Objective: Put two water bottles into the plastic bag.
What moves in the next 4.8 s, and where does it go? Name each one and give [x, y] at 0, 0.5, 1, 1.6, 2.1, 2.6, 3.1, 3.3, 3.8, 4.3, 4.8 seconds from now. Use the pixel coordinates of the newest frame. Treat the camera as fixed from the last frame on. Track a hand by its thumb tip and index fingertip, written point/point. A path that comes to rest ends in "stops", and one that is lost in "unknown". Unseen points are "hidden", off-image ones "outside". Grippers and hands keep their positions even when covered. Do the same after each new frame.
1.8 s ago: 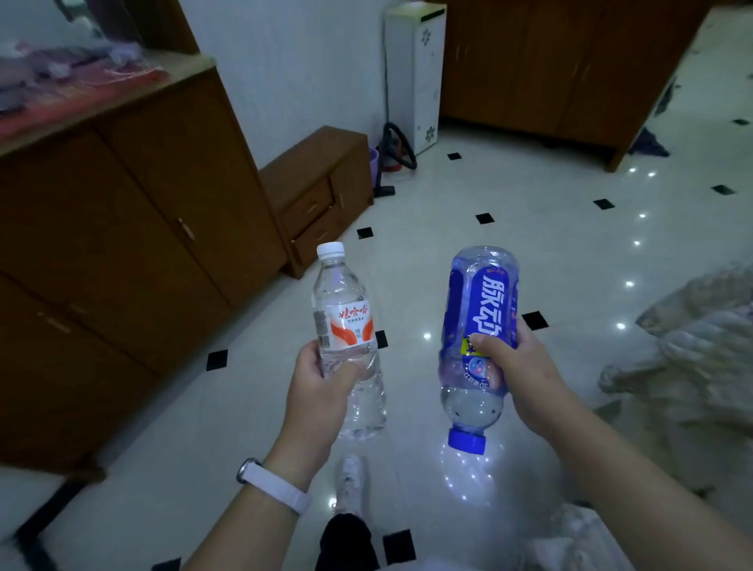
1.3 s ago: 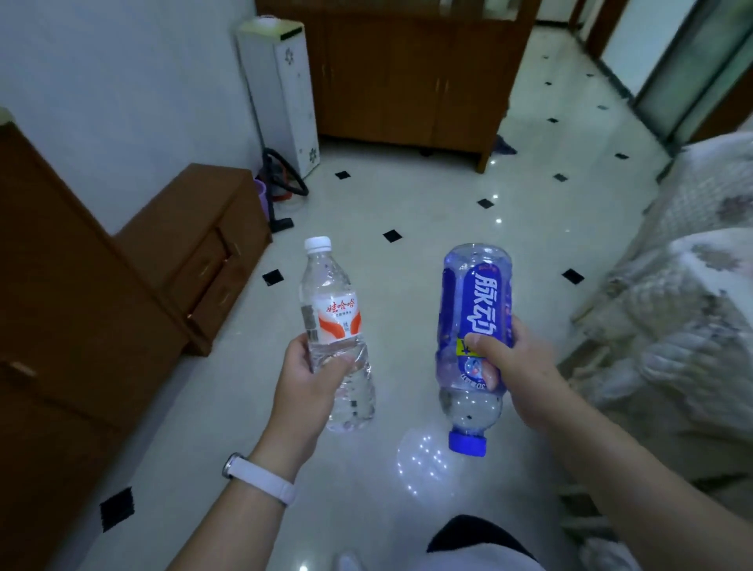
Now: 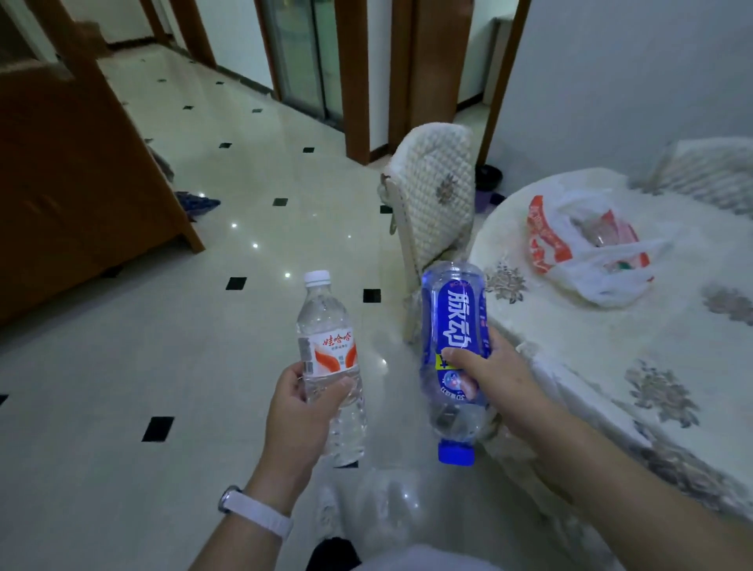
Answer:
clear water bottle with white cap: [332, 365] [358, 247] [447, 204] [562, 175] [605, 188] [595, 196] [591, 193] stops
drink bottle with dark blue label and cap: [455, 356] [474, 298] [522, 272] [631, 263] [674, 246] [628, 257] [580, 269] [573, 272] [580, 260] [597, 260] [597, 260]
left hand: [346, 382]/[327, 363] [359, 251]/[354, 238] [456, 206]/[449, 197] [566, 174]/[561, 164] [603, 188]/[598, 179] [595, 196]/[594, 182] [589, 193]/[597, 179] [585, 191]/[594, 175] [556, 194]/[573, 188] [545, 196]/[567, 202] [545, 286]/[579, 295]
right hand: [442, 351]/[455, 332] [441, 257]/[467, 247] [516, 223]/[540, 222] [616, 200]/[655, 203] [638, 182]/[696, 182] [596, 218]/[657, 207] [575, 229]/[608, 221] [569, 237]/[601, 226] [574, 223]/[598, 222] [556, 223]/[579, 238] [547, 316]/[583, 344]

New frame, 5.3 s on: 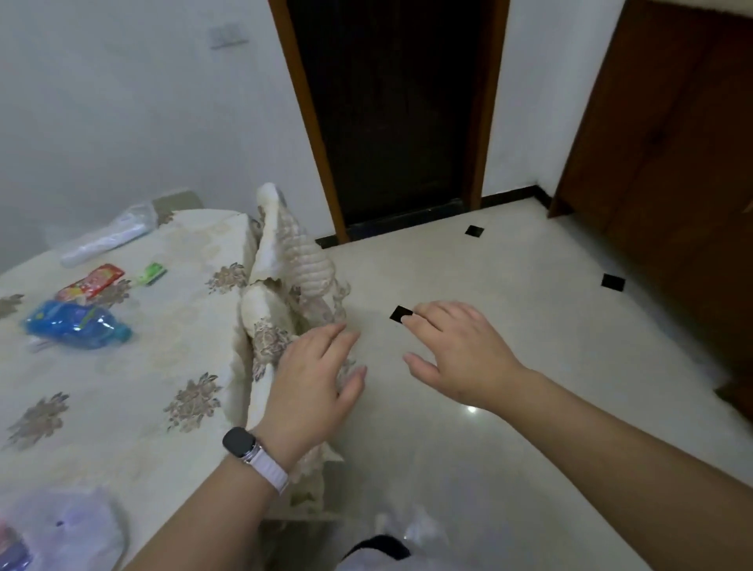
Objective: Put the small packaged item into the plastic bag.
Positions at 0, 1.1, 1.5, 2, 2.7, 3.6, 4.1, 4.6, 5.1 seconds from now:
small green packet: [151, 274] [151, 274] [151, 274] [151, 274] [151, 274] [151, 274] [151, 274] [141, 278] [161, 291]
left hand: [359, 366]/[351, 335] [357, 170]/[353, 158] [358, 122]/[352, 115] [323, 111]/[316, 104] [236, 106]/[226, 101] [148, 148]/[135, 156] [109, 199]/[100, 215] [122, 246]/[127, 262] [135, 262]/[148, 273]
right hand: [410, 354]/[414, 325] [383, 160]/[386, 155] [378, 109]/[377, 110] [336, 98]/[331, 97] [246, 90]/[242, 91] [146, 133]/[137, 142] [100, 176]/[90, 189] [89, 233]/[79, 247] [87, 277]/[58, 295]

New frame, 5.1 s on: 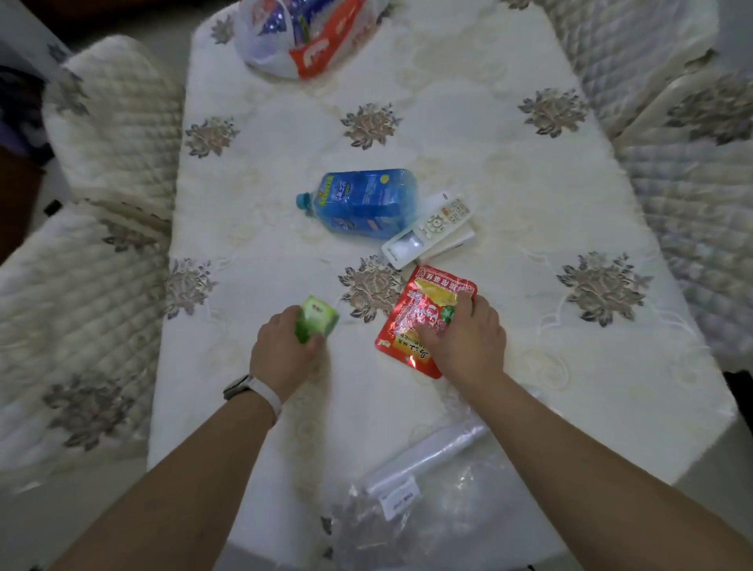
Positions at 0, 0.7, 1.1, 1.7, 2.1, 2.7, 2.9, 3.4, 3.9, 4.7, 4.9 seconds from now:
small green packet: [315, 319] [295, 373] [228, 395] outside outside outside outside outside outside outside outside
red snack packet: [425, 319] [372, 346] [349, 357] outside outside outside outside outside outside outside outside
left hand: [320, 337]/[304, 321] [302, 382]/[293, 381] [228, 409]/[214, 409] outside outside outside outside outside outside outside outside
right hand: [418, 325]/[464, 295] [377, 350]/[393, 311] [358, 354]/[360, 317] outside outside outside outside outside outside outside outside

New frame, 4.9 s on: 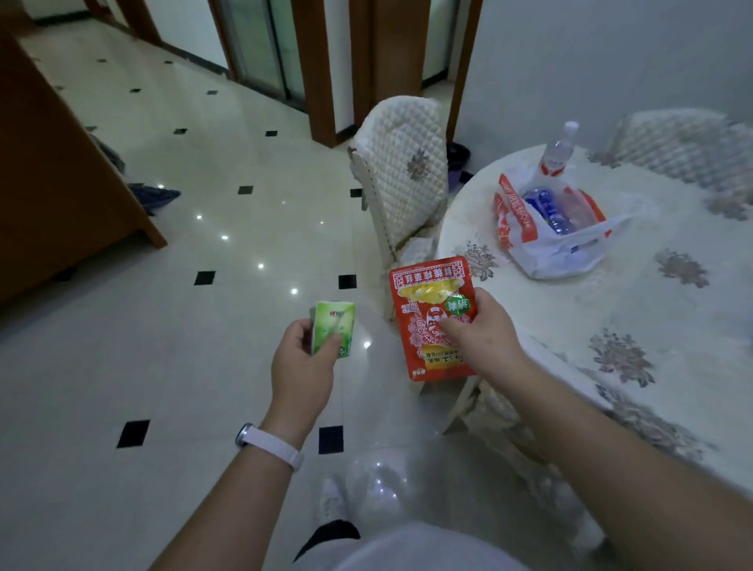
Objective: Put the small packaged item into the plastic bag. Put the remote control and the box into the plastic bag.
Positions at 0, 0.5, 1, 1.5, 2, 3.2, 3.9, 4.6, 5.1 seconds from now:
small green packet: [333, 328] [376, 206] [464, 153] [534, 144] [533, 151] [528, 152] hidden hidden hidden
red snack packet: [437, 319] [469, 246] [529, 195] [602, 180] [572, 186] [577, 205] stops
left hand: [335, 333]/[330, 326] [380, 228]/[379, 222] [453, 175]/[460, 167] [523, 164]/[524, 161] [526, 175]/[524, 176] [533, 193]/[548, 195] [582, 427]/[634, 443] outside unknown
right hand: [439, 314]/[449, 293] [473, 237]/[494, 226] [539, 194]/[548, 187] [614, 187]/[617, 187] [580, 193]/[583, 192] [569, 207]/[581, 218] [581, 483]/[617, 539] outside unknown

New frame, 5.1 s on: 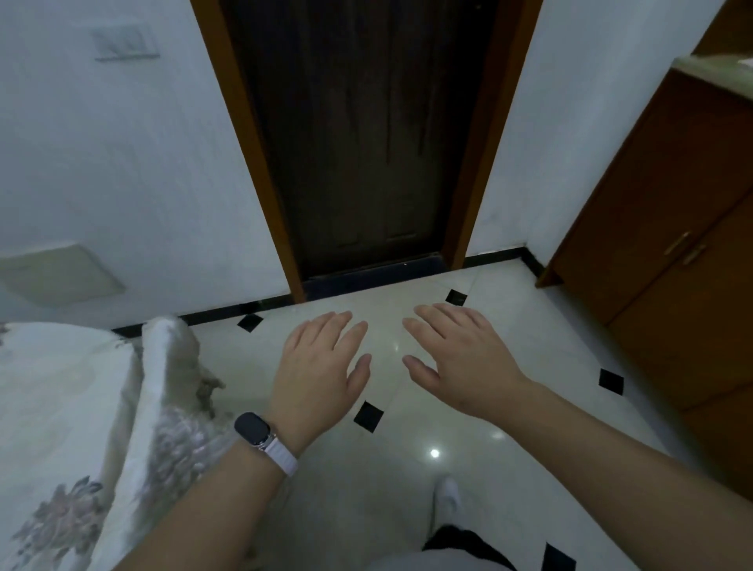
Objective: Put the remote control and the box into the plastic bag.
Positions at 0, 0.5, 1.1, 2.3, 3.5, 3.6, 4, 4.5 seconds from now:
left hand: [362, 357]/[357, 327] [383, 220]/[372, 205] [274, 192]/[262, 185] [14, 187]/outside outside outside outside outside
right hand: [410, 358]/[413, 326] [418, 216]/[411, 208] [299, 184]/[292, 178] [34, 164]/[24, 167] outside outside outside outside

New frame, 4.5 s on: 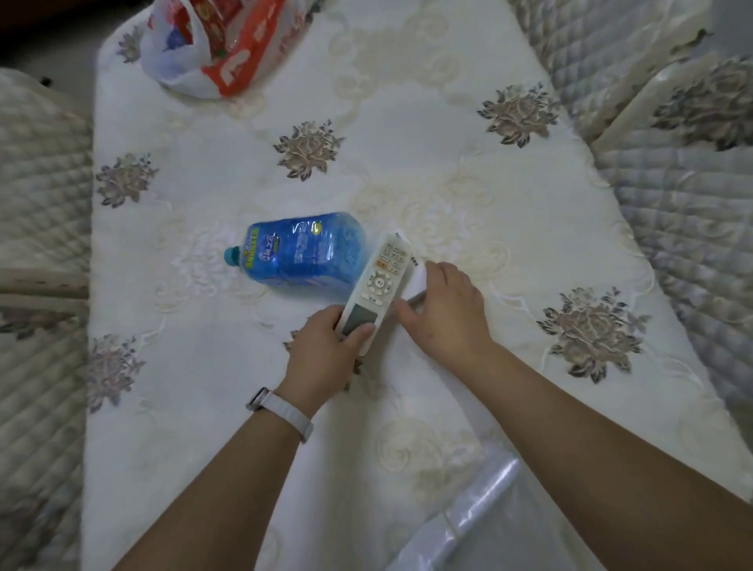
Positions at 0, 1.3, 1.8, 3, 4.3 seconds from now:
white remote control: [374, 292] [234, 461] outside outside outside
small white box: [409, 278] [340, 360] outside outside outside
left hand: [368, 323]/[361, 318] [186, 461]/[201, 444] outside outside outside
right hand: [396, 297]/[426, 267] [350, 387]/[372, 360] outside outside outside

